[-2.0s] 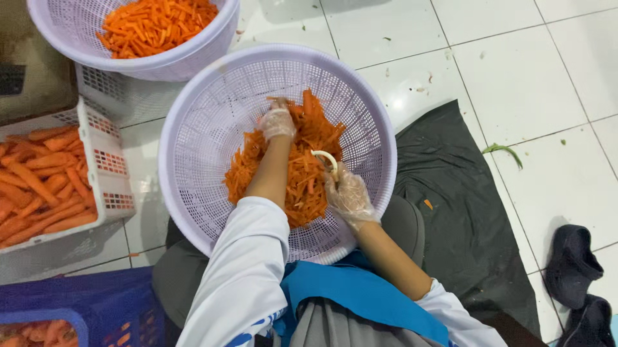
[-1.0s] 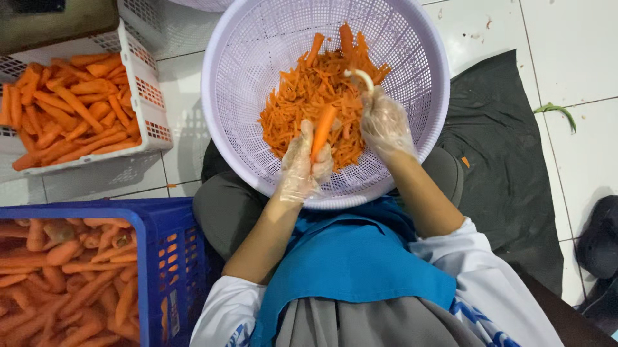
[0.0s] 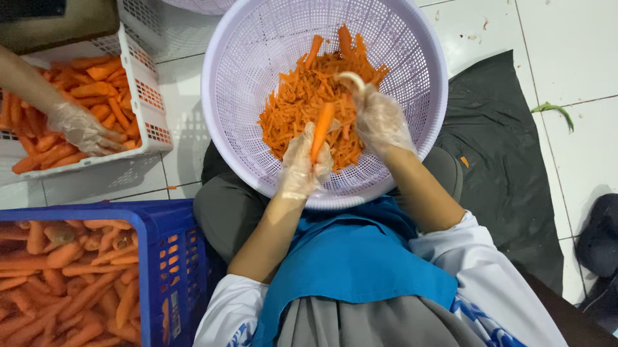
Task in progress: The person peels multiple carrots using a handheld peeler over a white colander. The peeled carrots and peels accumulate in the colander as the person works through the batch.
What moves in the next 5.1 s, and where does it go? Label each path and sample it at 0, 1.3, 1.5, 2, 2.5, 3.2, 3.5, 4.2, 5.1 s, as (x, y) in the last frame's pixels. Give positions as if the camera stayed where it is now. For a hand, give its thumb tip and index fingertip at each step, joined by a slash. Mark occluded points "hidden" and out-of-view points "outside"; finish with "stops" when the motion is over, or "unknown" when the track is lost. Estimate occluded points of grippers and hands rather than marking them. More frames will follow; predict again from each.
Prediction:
white handheld peeler: (357, 82) (330, 119) (363, 73) (358, 78) (365, 77) (336, 107) (367, 90) (353, 104) (361, 70)
slender carrot: (322, 131) (319, 130) (323, 129) (321, 127) (317, 123) (320, 130) (330, 125) (306, 101) (322, 123)
left hand: (305, 128)/(320, 143) (309, 127)/(320, 132) (310, 133)/(322, 134) (307, 127)/(318, 134) (307, 125)/(324, 131) (308, 127)/(320, 137) (313, 112)/(329, 116) (317, 114)/(329, 105) (302, 124)/(331, 124)
right hand: (355, 97)/(359, 108) (335, 120)/(341, 122) (357, 89)/(362, 103) (353, 98)/(354, 112) (360, 96)/(355, 111) (342, 113)/(346, 120) (349, 102)/(344, 110) (340, 113)/(331, 115) (358, 90)/(360, 90)

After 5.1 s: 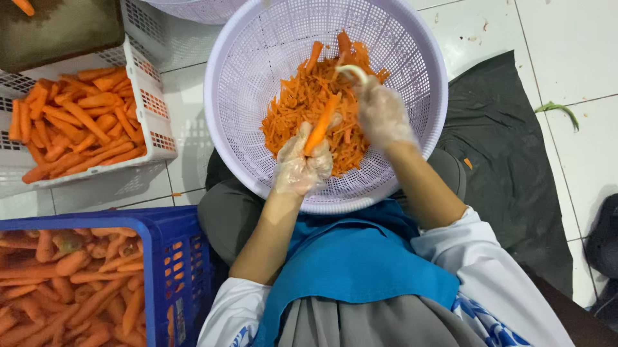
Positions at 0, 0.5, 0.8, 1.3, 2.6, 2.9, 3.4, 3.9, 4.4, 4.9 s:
white handheld peeler: (359, 73) (330, 116) (345, 92) (352, 87) (330, 110) (337, 93) (388, 98) (377, 108) (382, 104) (358, 89)
slender carrot: (322, 125) (320, 132) (315, 127) (312, 127) (315, 135) (322, 146) hidden hidden hidden hidden
short tapered carrot: (314, 56) (314, 56) (314, 56) (314, 56) (314, 56) (314, 56) (314, 56) (317, 47) (319, 45) (335, 131)
left hand: (302, 127)/(331, 126) (306, 127)/(322, 129) (301, 128)/(319, 125) (300, 127)/(314, 129) (304, 130)/(319, 136) (312, 137)/(322, 140) (69, 46)/(74, 53) (318, 58)/(307, 45) (318, 61)/(312, 58) (323, 137)/(327, 126)
right hand: (356, 93)/(358, 92) (335, 116)/(347, 123) (353, 103)/(341, 102) (354, 105)/(353, 108) (335, 118)/(345, 123) (328, 110)/(331, 120) (374, 118)/(373, 126) (375, 117)/(369, 114) (377, 115)/(372, 121) (353, 107)/(349, 94)

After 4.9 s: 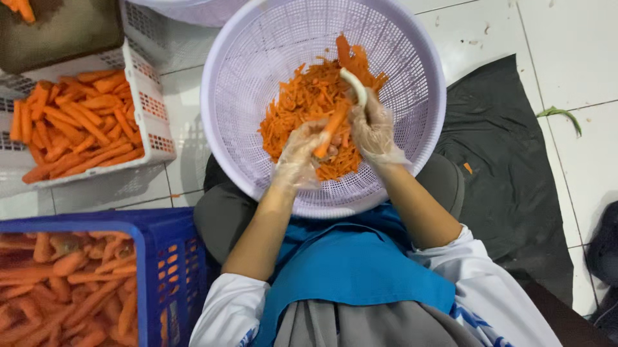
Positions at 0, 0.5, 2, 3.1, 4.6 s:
short tapered carrot: (331, 129) (320, 140) (319, 140) (316, 137) (321, 135)
left hand: (321, 135)/(326, 125) (304, 137)/(318, 140) (297, 131)/(325, 128) (299, 133)/(320, 129) (299, 118)/(318, 121)
right hand: (352, 106)/(348, 93) (352, 101)/(358, 110) (355, 99)/(352, 111) (362, 103)/(360, 113) (338, 116)/(338, 124)

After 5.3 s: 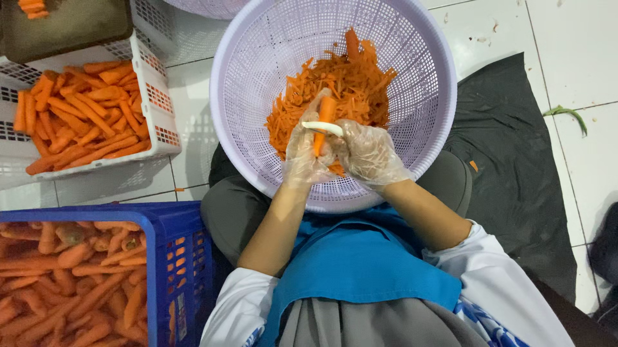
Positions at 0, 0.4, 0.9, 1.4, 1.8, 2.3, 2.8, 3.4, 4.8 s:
white handheld peeler: (328, 127) (354, 87) (371, 72) (382, 66) (354, 73) (349, 84) (339, 107) (350, 81) (387, 95)
left hand: (309, 115)/(322, 93) (305, 118)/(323, 133) (309, 123)/(327, 122) (299, 122)/(325, 115) (311, 127)/(333, 125) (311, 124)/(327, 129) (312, 125)/(325, 125) (311, 122)/(330, 124) (289, 35)/(288, 38)
right hand: (337, 133)/(339, 127) (358, 92)/(346, 93) (373, 85)/(359, 90) (373, 78)/(364, 94) (358, 86)/(355, 85) (353, 99)/(359, 99) (344, 105)/(337, 101) (354, 97)/(362, 107) (387, 108)/(377, 118)

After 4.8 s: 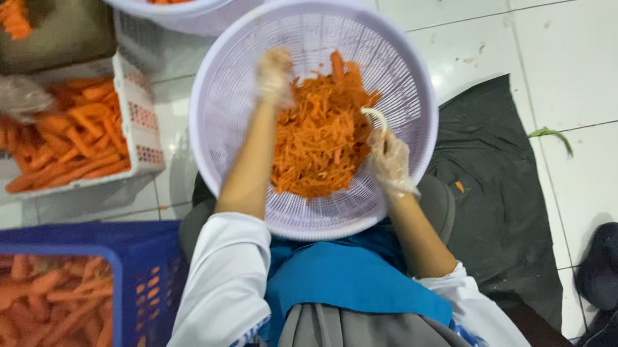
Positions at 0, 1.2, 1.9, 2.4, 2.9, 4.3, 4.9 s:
white handheld peeler: (379, 117) (335, 128) (369, 94) (318, 165) (332, 131) (320, 120) (317, 143)
thick carrot: (337, 67) (319, 156) (320, 160) (315, 156) (312, 159) (302, 158) (307, 160)
left hand: (283, 55)/(283, 57) (299, 153)/(314, 161) (297, 156)/(317, 160) (296, 151)/(307, 131) (299, 151)/(310, 142) (286, 150)/(315, 153) (289, 152)/(313, 151)
right hand: (378, 130)/(369, 138) (344, 136)/(346, 137) (365, 104)/(354, 121) (326, 171)/(335, 169) (339, 141)/(336, 135) (332, 127)/(343, 130) (322, 145)/(334, 142)

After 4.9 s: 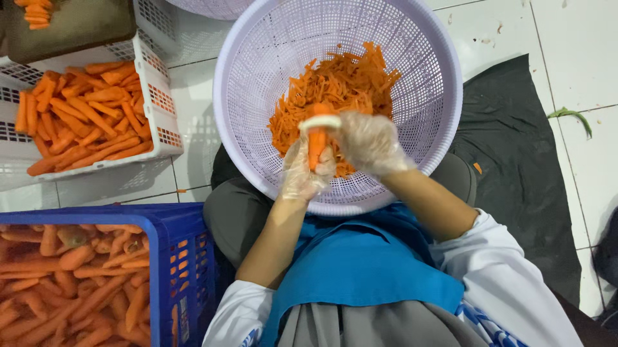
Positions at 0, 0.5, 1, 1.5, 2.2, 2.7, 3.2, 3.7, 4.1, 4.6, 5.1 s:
white handheld peeler: (326, 121) (317, 134) (326, 119) (363, 73) (334, 115) (373, 63) (376, 94) (361, 100) (360, 76) (362, 69) (329, 120)
thick carrot: (317, 136) (317, 128) (314, 135) (321, 132) (317, 130) (324, 131) (340, 120) (316, 120) (326, 131) stops
left hand: (298, 132)/(322, 131) (294, 127)/(317, 129) (297, 128)/(318, 131) (304, 127)/(328, 125) (298, 123)/(321, 125) (311, 127)/(331, 123) (322, 115)/(320, 104) (305, 116)/(321, 110) (307, 125)/(335, 124) (299, 126)/(332, 127) (300, 131)/(320, 123)
right hand: (331, 123)/(344, 120) (324, 135)/(334, 128) (339, 119)/(345, 122) (360, 90)/(362, 106) (342, 117)/(340, 114) (364, 80)/(355, 96) (346, 114)/(349, 100) (355, 113)/(346, 111) (364, 90)/(367, 99) (361, 87)/(360, 96) (337, 124)/(345, 121)

